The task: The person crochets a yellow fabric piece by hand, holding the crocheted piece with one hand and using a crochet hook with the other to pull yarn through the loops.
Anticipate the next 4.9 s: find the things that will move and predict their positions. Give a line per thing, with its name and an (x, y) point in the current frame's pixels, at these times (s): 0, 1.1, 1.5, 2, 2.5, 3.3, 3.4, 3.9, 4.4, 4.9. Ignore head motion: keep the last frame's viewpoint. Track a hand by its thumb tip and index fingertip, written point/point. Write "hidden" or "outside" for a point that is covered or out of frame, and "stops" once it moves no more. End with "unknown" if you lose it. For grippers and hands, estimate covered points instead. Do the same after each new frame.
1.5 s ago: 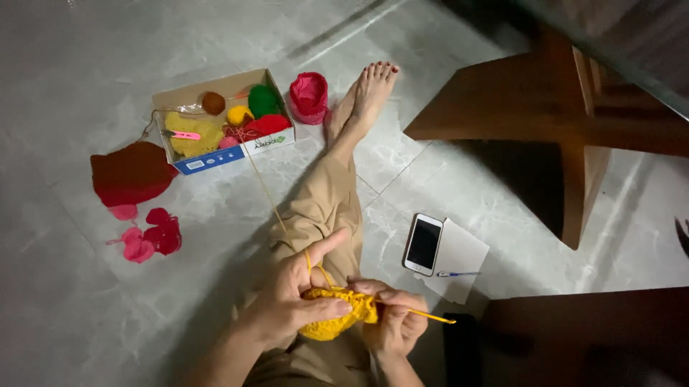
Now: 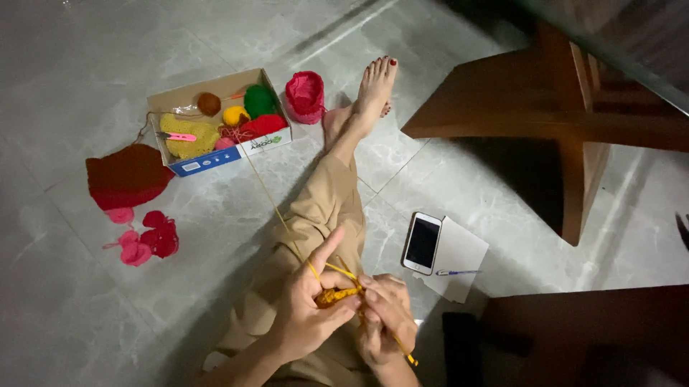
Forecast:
yellow crocheted piece: (337, 296) (343, 328) (338, 343) (339, 324) (310, 336) (298, 306) (311, 282) (340, 217) (334, 213) (338, 206)
golden crochet hook: (379, 320) (404, 286) (403, 292) (374, 279) (353, 279) (346, 266) (365, 243) (380, 188) (360, 196) (361, 197)
left hand: (358, 306)/(342, 230) (348, 316)/(358, 244) (338, 321)/(361, 257) (349, 295)/(350, 254) (313, 294)/(318, 292) (303, 274)/(307, 254) (311, 259)/(306, 202) (347, 195)/(329, 137) (344, 197)/(328, 150) (346, 203)/(319, 148)
right hand: (367, 307)/(367, 294) (420, 283)/(405, 285) (421, 288)/(404, 290) (374, 276)/(358, 275) (348, 299)/(335, 292) (337, 270)/(329, 263) (354, 246)/(345, 239) (386, 188)/(378, 185) (360, 208)/(355, 195) (355, 206)/(355, 200)

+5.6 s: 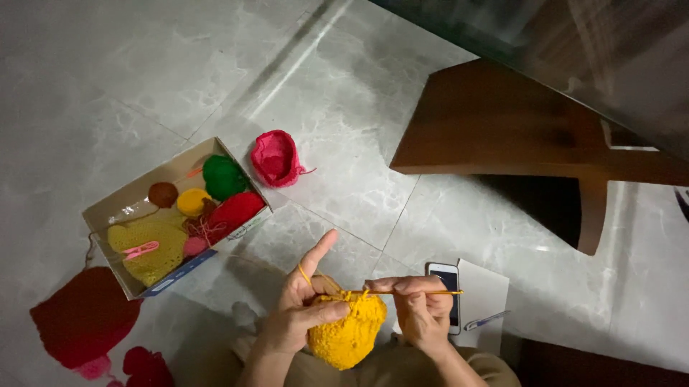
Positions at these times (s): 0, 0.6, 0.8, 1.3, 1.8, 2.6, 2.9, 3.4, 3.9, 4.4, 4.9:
yellow crocheted piece: (346, 330) (358, 314) (362, 316) (357, 323) (361, 331) (358, 333) (357, 345) (361, 324) (365, 327) (349, 308) (360, 340)
golden crochet hook: (407, 292) (411, 288) (408, 292) (398, 311) (410, 296) (406, 280) (406, 279) (403, 286) (402, 283) (383, 316) (408, 290)
left hand: (342, 311)/(335, 237) (349, 309)/(344, 251) (359, 306)/(340, 247) (361, 313)/(329, 241) (363, 322)/(345, 244) (359, 321)/(347, 245) (351, 328)/(354, 251) (358, 315)/(345, 248) (358, 318)/(347, 251) (358, 305)/(320, 239) (359, 326)/(354, 251)
right hand: (416, 295)/(402, 290) (428, 286)/(414, 283) (418, 292)/(407, 286) (383, 316)/(379, 310) (394, 298)/(388, 297) (405, 280)/(393, 283) (407, 279)/(397, 282) (402, 285)/(391, 288) (396, 285)/(388, 282) (369, 317)/(364, 308) (408, 290)/(395, 292)

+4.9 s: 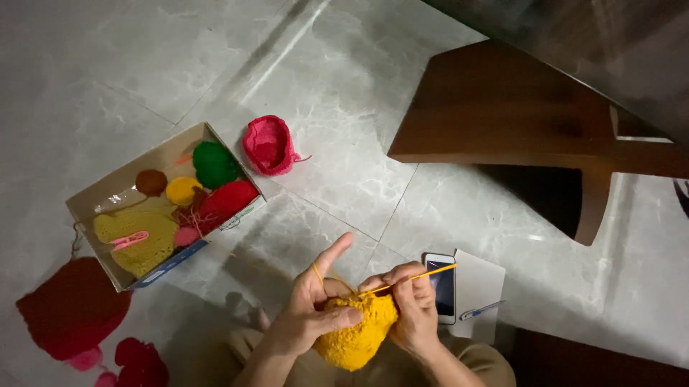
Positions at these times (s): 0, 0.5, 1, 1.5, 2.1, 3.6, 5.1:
yellow crocheted piece: (355, 332) (360, 322) (361, 323) (356, 316) (346, 298) outside outside
golden crochet hook: (405, 281) (416, 278) (416, 285) (412, 319) (372, 334) (398, 336) outside
left hand: (355, 318)/(350, 241) (348, 316)/(348, 247) (352, 318)/(347, 247) (349, 312)/(342, 245) (344, 299)/(324, 236) outside/(320, 285) outside/(353, 269)
right hand: (405, 281)/(392, 282) (410, 282)/(401, 284) (407, 287)/(395, 290) (396, 313)/(392, 309) (357, 309)/(361, 314) (394, 336)/(382, 331) (398, 377)/(396, 370)

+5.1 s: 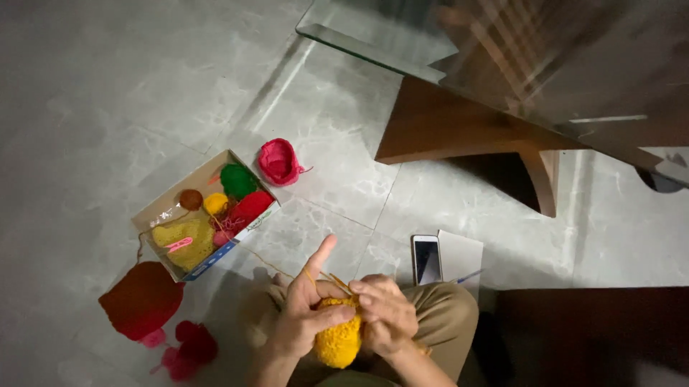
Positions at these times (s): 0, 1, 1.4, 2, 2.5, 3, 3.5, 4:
yellow crocheted piece: (337, 333) (340, 324) (339, 351) (356, 329) (349, 332) (348, 352) (349, 342) (347, 338)
golden crochet hook: (377, 312) (374, 305) (418, 315) (407, 290) (397, 299) (396, 298) (413, 308) (414, 319)
left hand: (348, 314)/(332, 240) (349, 311)/(315, 247) (332, 332)/(337, 260) (352, 335)/(342, 265) (348, 327)/(339, 262) (349, 333)/(335, 260) (338, 329)/(328, 263) (340, 326)/(329, 269)
right hand: (366, 307)/(362, 300) (363, 308)/(356, 296) (409, 317)/(397, 312) (403, 290)/(394, 290) (390, 299)/(382, 296) (395, 300)/(389, 297) (414, 307)/(400, 307) (400, 322)/(393, 317)

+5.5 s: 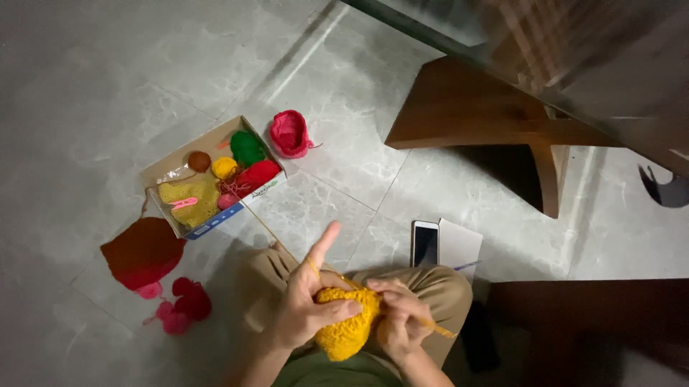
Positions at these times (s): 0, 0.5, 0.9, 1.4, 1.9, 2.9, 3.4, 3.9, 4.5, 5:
yellow crocheted piece: (347, 322) (345, 322) (345, 306) (348, 309) (347, 331) (350, 318) (349, 323) (354, 328) (352, 324) (355, 322)
golden crochet hook: (401, 309) (390, 314) (378, 292) (381, 299) (420, 299) (419, 323) (385, 300) (410, 310) (405, 310) (389, 296)
left hand: (354, 310)/(336, 226) (359, 310)/(332, 229) (355, 304)/(333, 238) (358, 305)/(336, 234) (350, 314)/(340, 234) (349, 303)/(338, 248) (362, 309)/(317, 230) (359, 311)/(318, 226) (361, 308)/(310, 228) (366, 309)/(320, 235)
right hand: (393, 310)/(388, 298) (380, 312)/(375, 298) (364, 290)/(367, 281) (366, 293)/(367, 282) (421, 303)/(406, 296) (406, 313)/(400, 310) (373, 302)/(372, 293) (408, 313)/(400, 305) (400, 311)/(394, 302) (374, 297)/(366, 288)

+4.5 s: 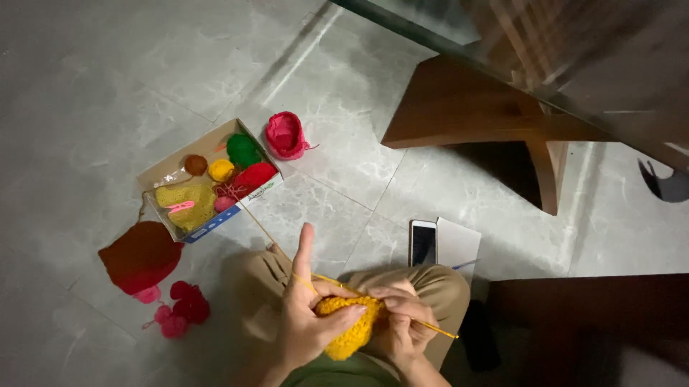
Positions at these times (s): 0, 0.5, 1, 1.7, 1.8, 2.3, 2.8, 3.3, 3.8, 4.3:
golden crochet hook: (401, 312) (384, 298) (397, 297) (409, 285) (408, 286) (398, 312) (417, 315) (384, 308) (382, 300) (404, 298)
left hand: (356, 311)/(304, 232) (361, 312)/(314, 239) (355, 314)/(313, 229) (343, 312)/(327, 238) (345, 310)/(331, 241) (360, 311)/(304, 242) (354, 309)/(297, 230) (363, 317)/(315, 234) (359, 317)/(316, 232) (354, 325)/(320, 229)
right hand: (396, 313)/(390, 304) (370, 300)/(361, 291) (400, 301)/(389, 294) (418, 285)/(407, 284) (415, 286)/(406, 285) (384, 308)/(379, 302) (415, 322)/(404, 307) (380, 314)/(372, 309) (387, 306)/(379, 300) (412, 302)/(395, 298)

